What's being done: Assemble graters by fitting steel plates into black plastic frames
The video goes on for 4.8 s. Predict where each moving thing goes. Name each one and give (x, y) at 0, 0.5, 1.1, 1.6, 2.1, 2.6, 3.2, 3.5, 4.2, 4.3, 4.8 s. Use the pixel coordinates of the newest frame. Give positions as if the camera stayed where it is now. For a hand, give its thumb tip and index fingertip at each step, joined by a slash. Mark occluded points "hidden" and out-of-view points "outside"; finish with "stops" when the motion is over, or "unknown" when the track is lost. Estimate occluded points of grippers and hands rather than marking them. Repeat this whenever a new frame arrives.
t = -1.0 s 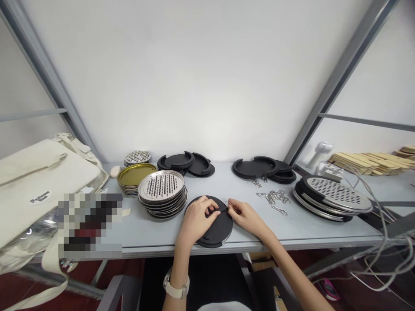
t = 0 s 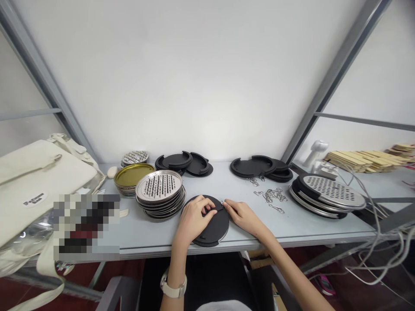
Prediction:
right hand: (224, 203)/(229, 214) (224, 205)/(230, 214) (224, 204)/(228, 214) (224, 205)/(228, 215) (225, 207)/(229, 212) (226, 203)/(229, 209) (226, 205)/(223, 206) (225, 200)/(224, 203) (223, 202)/(223, 207) stops

